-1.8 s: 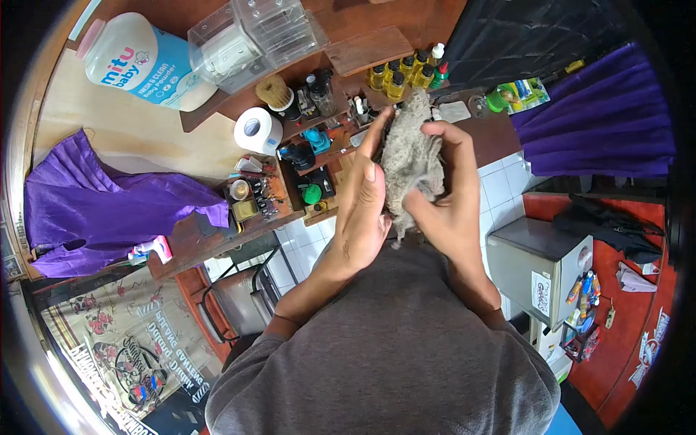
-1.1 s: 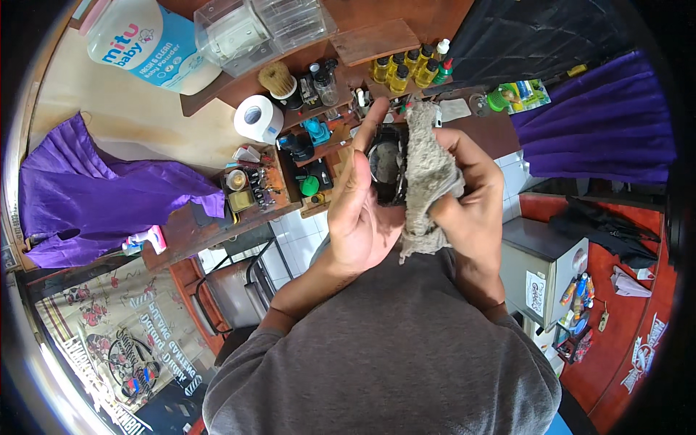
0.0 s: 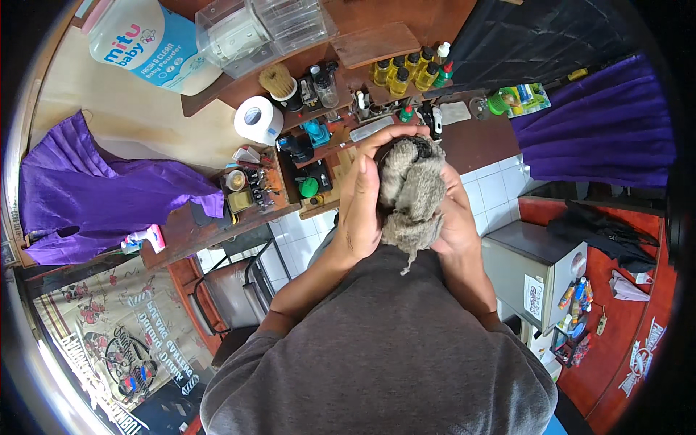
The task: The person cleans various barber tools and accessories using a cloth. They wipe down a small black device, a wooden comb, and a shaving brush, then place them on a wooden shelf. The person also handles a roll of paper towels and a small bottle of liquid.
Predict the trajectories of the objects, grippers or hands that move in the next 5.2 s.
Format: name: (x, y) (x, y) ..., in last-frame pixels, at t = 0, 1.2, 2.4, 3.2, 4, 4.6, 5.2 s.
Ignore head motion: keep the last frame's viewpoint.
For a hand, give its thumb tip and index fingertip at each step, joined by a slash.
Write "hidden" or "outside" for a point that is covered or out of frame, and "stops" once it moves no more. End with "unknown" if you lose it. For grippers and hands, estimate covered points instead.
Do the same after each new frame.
gray cleaning cloth: (414, 196) (415, 190) (431, 201) (445, 187) (425, 192) (418, 192) (417, 162)
dark wristwatch with blue dial: (405, 149) (382, 149) (410, 186) (417, 177) (380, 150) (402, 140) (399, 132)
left hand: (357, 156)/(410, 130) (327, 141)/(368, 120) (387, 151)/(429, 150) (384, 157)/(419, 147) (390, 161)/(376, 123) (410, 153)/(396, 111) (381, 127)/(395, 121)
right hand: (413, 186)/(401, 155) (441, 199)/(409, 141) (400, 191)/(406, 146) (416, 175)/(429, 145) (422, 190)/(421, 154) (423, 177)/(414, 138) (419, 160)/(418, 134)

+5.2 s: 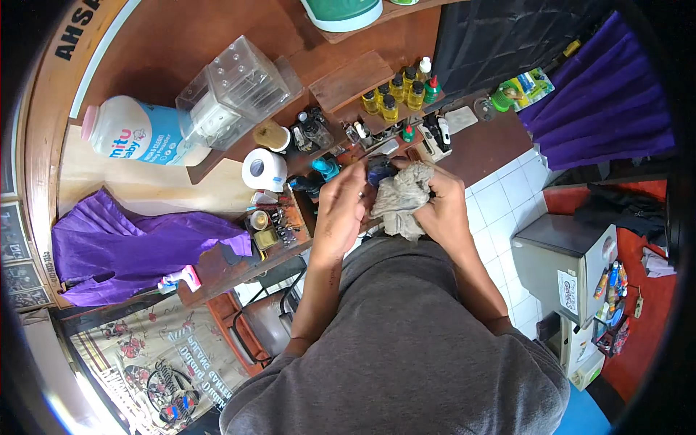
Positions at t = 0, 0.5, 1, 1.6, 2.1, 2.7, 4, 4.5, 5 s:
gray cleaning cloth: (402, 197) (445, 165) (448, 176) (483, 177) (517, 190) (457, 224) (450, 190) (436, 193) (427, 220)
dark wristwatch with blue dial: (380, 172) (329, 104) (329, 89) (336, 91) (337, 82) stops
black metal-band wristwatch: hidden hidden hidden (407, 183) (407, 183) (407, 183) (411, 177) (420, 165) (405, 186)
left hand: (361, 171)/(376, 160) (323, 98)/(321, 96) (332, 77)/(317, 78) (352, 87)/(329, 79) (371, 116)/(325, 94) (391, 202)/(387, 192) (409, 155)/(423, 157) (407, 166)/(429, 157) (383, 183)/(422, 179)
right hand: (405, 194)/(399, 169) (461, 155)/(456, 136) (459, 171)/(455, 156) (498, 173)/(490, 161) (552, 193)/(523, 162) (489, 234)/(466, 210) (466, 199)/(449, 180) (424, 193)/(443, 146) (400, 221)/(428, 162)

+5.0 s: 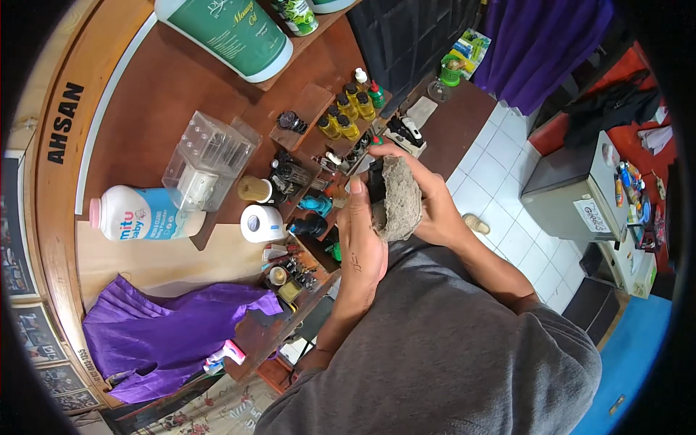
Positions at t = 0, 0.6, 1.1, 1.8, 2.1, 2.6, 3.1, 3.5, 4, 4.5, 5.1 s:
gray cleaning cloth: (399, 198) (412, 163) (412, 203) (406, 197) (400, 199) (400, 206) (420, 155) (361, 228) (367, 233) (373, 175) (347, 215)
black metal-band wristwatch: (375, 182) (392, 201) (391, 189) (399, 235) (378, 224) (364, 193) (360, 204) (323, 186) (327, 192) (349, 193) (324, 195)
left hand: (348, 183)/(383, 168) (353, 203)/(384, 193) (364, 200)/(390, 197) (382, 204)/(396, 227) (356, 181)/(369, 224) (315, 189)/(350, 164) (303, 183)/(363, 158) (285, 197)/(322, 164) (275, 193)/(306, 157) (299, 178)/(323, 149) (291, 183)/(309, 149)
right hand: (378, 210)/(375, 149) (406, 163)/(377, 159) (394, 207)/(379, 172) (393, 203)/(380, 192) (388, 215)/(371, 197) (385, 196)/(377, 176) (406, 157)/(391, 122) (351, 245)/(331, 194) (366, 260)/(337, 238) (369, 203)/(350, 182) (350, 248)/(320, 213)

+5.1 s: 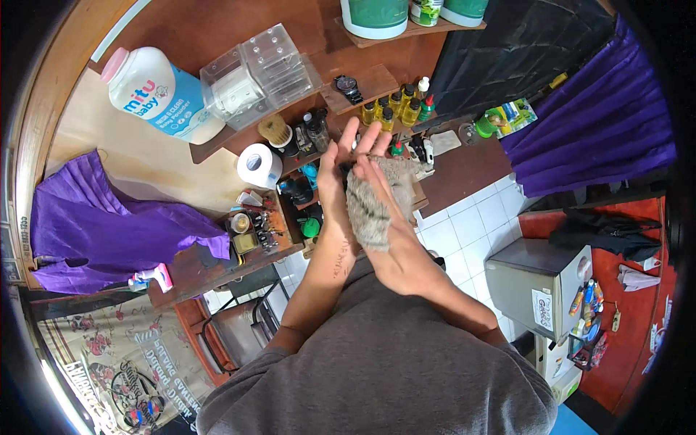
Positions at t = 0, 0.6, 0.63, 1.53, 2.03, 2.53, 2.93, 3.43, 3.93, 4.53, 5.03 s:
gray cleaning cloth: (375, 201) (367, 198) (367, 204) (370, 200) (381, 204) (393, 198) (385, 203) (393, 183) (392, 221) (386, 189) (406, 206)
black metal-band wristwatch: (347, 171) hidden hidden hidden (304, 188) (371, 203) (374, 203) (375, 186) (395, 208) (376, 190) (400, 184)
left hand: (331, 144)/(359, 122) (327, 149)/(364, 126) (321, 147)/(356, 124) (332, 150)/(338, 113) (279, 161)/(300, 129) (372, 172)/(371, 162) (360, 175)/(377, 176) (375, 181)/(373, 165) (378, 187)/(391, 189) (358, 176)/(373, 180) (385, 184)/(393, 180)
right hand: (361, 233)/(351, 186) (363, 229)/(346, 192) (361, 232)/(344, 194) (359, 225)/(354, 170) (415, 187)/(390, 178) (392, 186)/(370, 187) (397, 191)/(377, 184) (384, 204)/(375, 191) (420, 179)/(385, 184) (382, 207)/(381, 181) (403, 202)/(395, 185)

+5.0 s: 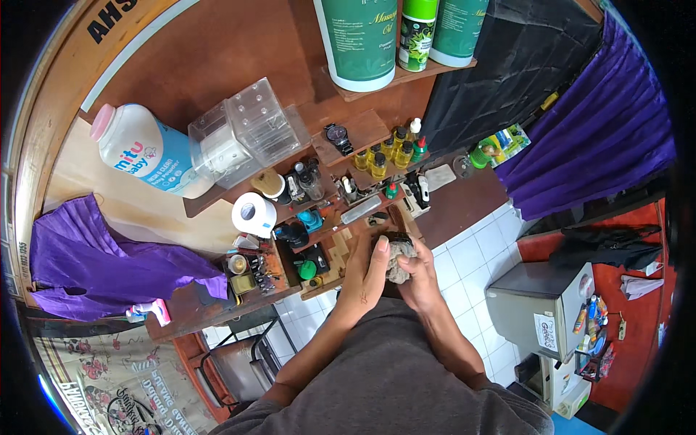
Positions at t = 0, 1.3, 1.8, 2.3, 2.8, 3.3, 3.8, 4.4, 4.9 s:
gray cleaning cloth: (399, 259) (383, 244) (380, 253) (390, 252) (384, 266) (450, 243) (387, 183) (377, 168) (373, 167)
black metal-band wristwatch: (394, 238) (374, 237) (380, 230) (388, 236) (389, 242) (344, 234) (384, 138) (375, 130) (372, 130)
left hand: (378, 240)/(387, 233) (377, 237)/(380, 226) (353, 229)/(371, 234) (375, 239)/(373, 220) (364, 235)/(366, 224) (327, 212)/(351, 214) (382, 122)/(379, 126) (368, 119)/(367, 113) (374, 128)/(371, 112)
right hand: (396, 255)/(388, 238) (390, 236)/(391, 234) (380, 242)/(382, 232) (378, 253)/(395, 229) (380, 257)/(382, 228) (463, 229)/(463, 213) (385, 160)/(400, 141) (373, 144)/(387, 129) (372, 146)/(383, 136)

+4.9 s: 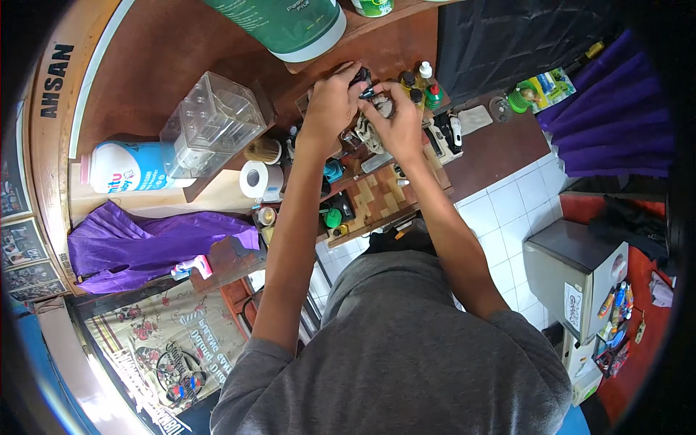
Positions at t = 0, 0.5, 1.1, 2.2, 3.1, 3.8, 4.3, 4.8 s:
gray cleaning cloth: (368, 126) (375, 110) (371, 117) (412, 184) (431, 246) (429, 243) (407, 199) (372, 220)
left hand: (364, 82)/(362, 63) (359, 84)/(355, 66) (363, 85)/(358, 67) (312, 104)/(305, 90) (395, 185)/(394, 178) (397, 176)/(392, 177) (392, 203)/(394, 203) (363, 231)/(365, 221)
right hand: (364, 102)/(379, 89) (362, 104)/(381, 91) (363, 108)/(383, 92) (428, 146)/(432, 146) (447, 246)/(443, 245) (447, 247)/(442, 245) (398, 213)/(405, 202) (375, 230)/(374, 216)

